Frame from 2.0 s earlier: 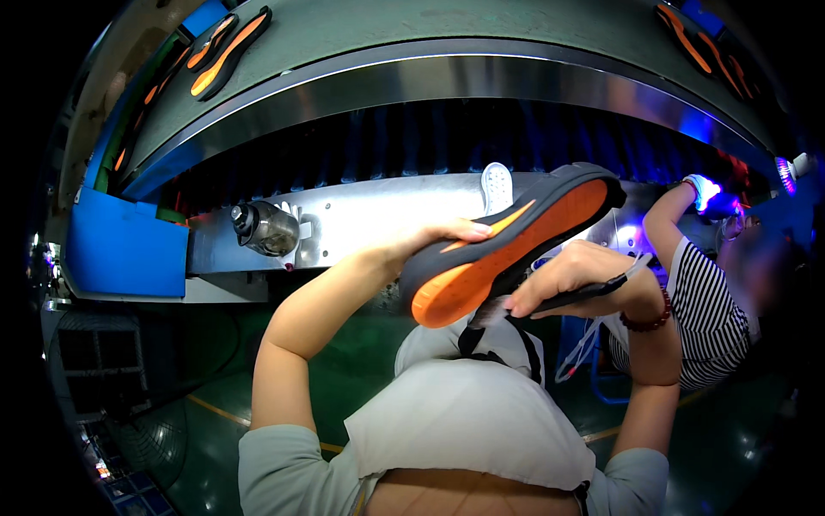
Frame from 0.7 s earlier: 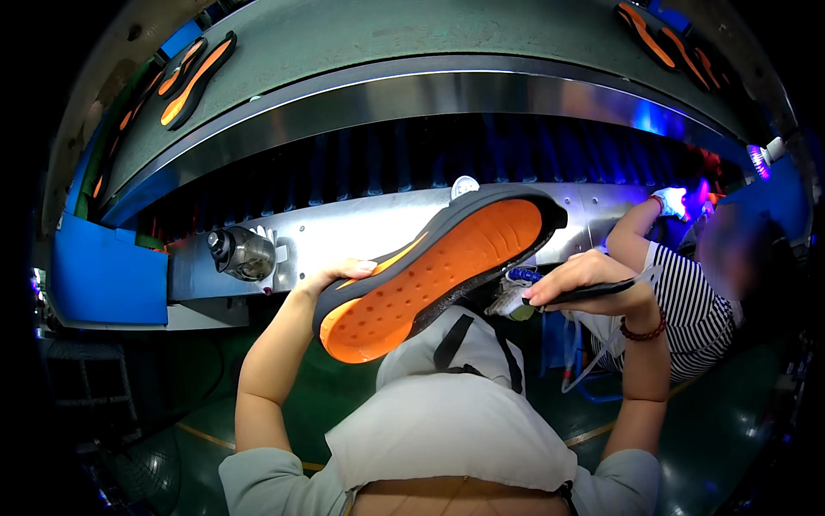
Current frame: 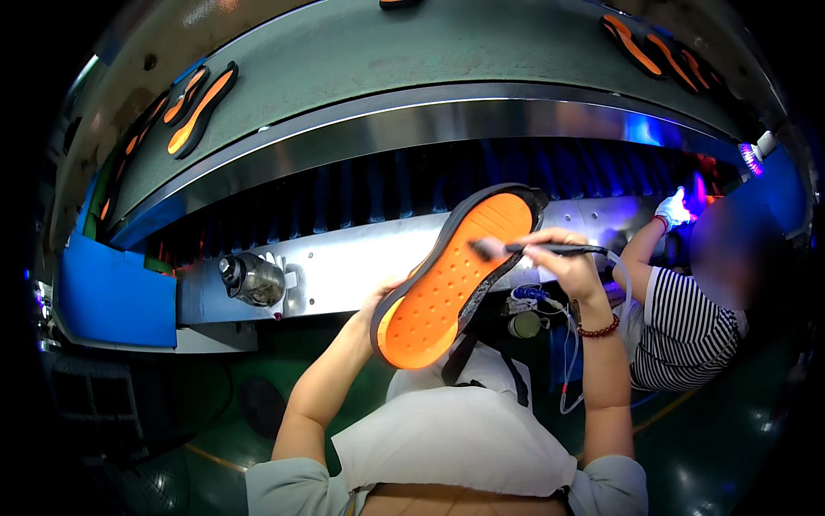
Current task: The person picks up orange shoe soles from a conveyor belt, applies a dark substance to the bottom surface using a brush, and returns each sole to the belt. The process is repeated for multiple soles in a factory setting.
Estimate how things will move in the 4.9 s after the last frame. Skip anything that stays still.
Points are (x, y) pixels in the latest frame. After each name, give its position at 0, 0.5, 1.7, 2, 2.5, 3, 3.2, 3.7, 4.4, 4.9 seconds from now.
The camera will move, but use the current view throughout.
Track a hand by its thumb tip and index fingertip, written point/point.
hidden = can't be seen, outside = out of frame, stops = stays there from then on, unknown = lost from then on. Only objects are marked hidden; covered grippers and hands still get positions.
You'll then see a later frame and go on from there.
orange and black shoe sole: (454, 275) (443, 237) (379, 49) stops
orange and black shoe sole: (633, 46) (633, 46) (633, 46) (637, 51) (643, 57) (647, 62) (617, 49) (468, 72) (325, 260) (402, 253)
black-handled brush with tube: (536, 249) (571, 276) (501, 290) (515, 260) (559, 275) (562, 263) (554, 261) (542, 258) (520, 264) (450, 202)
left hand: (404, 274)/(439, 270) (381, 246)/(412, 237) (412, 87)/(416, 84) (528, 84)/(529, 72) (629, 82)/(629, 58) (605, 76)/(591, 60) (553, 95)/(538, 75) (432, 150)/(444, 134) (321, 230)/(391, 218) (365, 237)/(429, 220)
right hand: (526, 248)/(521, 240) (577, 281)/(570, 271) (512, 286)/(500, 280) (518, 261)/(507, 249) (564, 274)/(553, 266) (567, 258)/(556, 250) (557, 259)/(550, 250) (532, 257)/(537, 247) (522, 269)/(519, 253) (442, 208)/(438, 198)

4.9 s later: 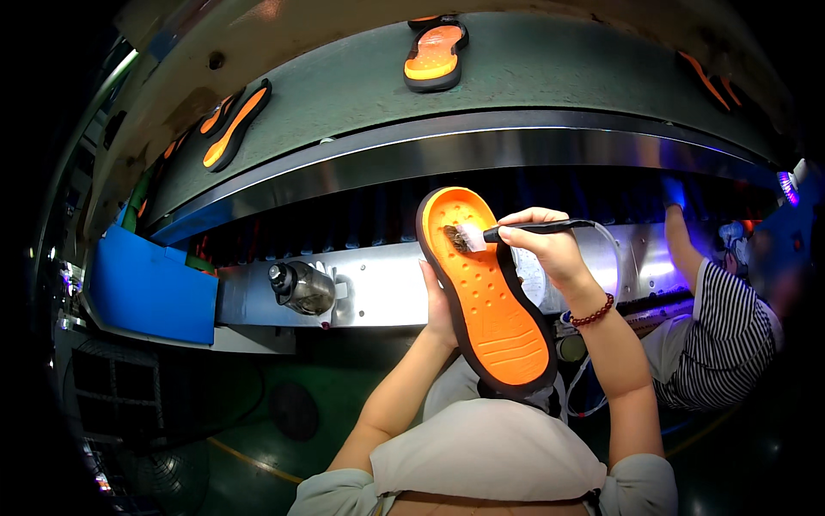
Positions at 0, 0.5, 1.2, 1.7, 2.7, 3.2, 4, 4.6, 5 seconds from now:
orange and black shoe sole: (485, 292) (469, 255) (519, 252) (526, 223) (546, 216) (545, 192) (566, 183) (559, 270) (544, 288)
black-handled brush with tube: (513, 231) (538, 332) (559, 304) (582, 287) (579, 296) (573, 302) (572, 292) (582, 304) (578, 318)
left hand: (420, 261)/(487, 247) (403, 241)/(459, 224) (409, 233)/(465, 206) (384, 208)/(443, 174) (420, 184)/(494, 167) (447, 250)/(492, 222) (447, 229)/(485, 209) (508, 257)/(525, 260) (506, 271)/(519, 277)
right hand: (504, 236)/(500, 225) (525, 332)/(521, 324) (542, 314)/(537, 299) (569, 312)/(565, 299) (584, 303)/(578, 285) (559, 317)/(559, 299) (558, 314)/(554, 298) (570, 332)/(560, 320) (574, 334)/(565, 325)

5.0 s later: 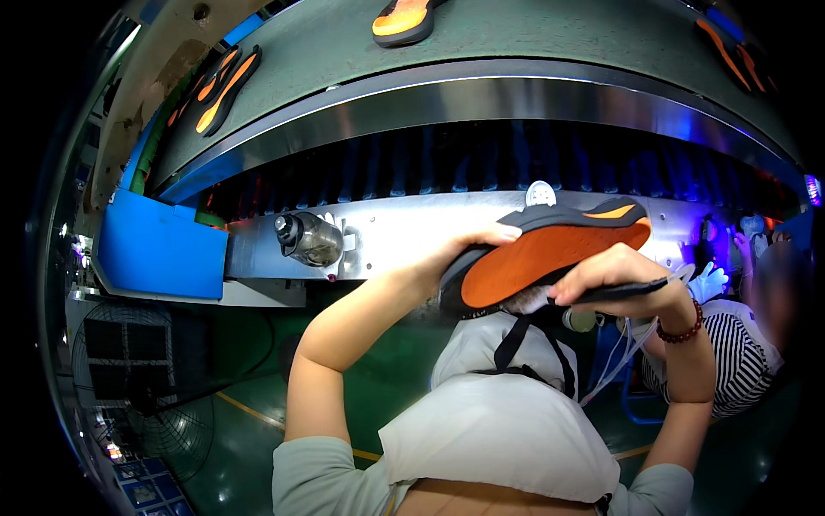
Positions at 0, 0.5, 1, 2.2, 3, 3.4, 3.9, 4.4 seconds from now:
orange and black shoe sole: (547, 257) (518, 253) (494, 233) (496, 222) (458, 195) (464, 190) (540, 207) (540, 286)
black-handled brush with tube: (585, 294) (604, 264) (577, 246) (577, 247) (590, 308) (579, 285) (568, 318) (571, 329)
left hand: (507, 232)/(523, 241) (442, 233)/(464, 232) (452, 189)/(510, 188) (425, 192)/(488, 165) (376, 183)/(474, 129) (383, 179)/(466, 135) (476, 234)/(515, 226) (507, 270)/(523, 274)
right hand: (579, 311)/(569, 300) (592, 294)/(585, 278) (572, 252)/(568, 235) (559, 254)/(556, 237) (577, 323)/(576, 309) (577, 296)/(575, 280) (554, 332)/(547, 317) (564, 343)/(551, 338)

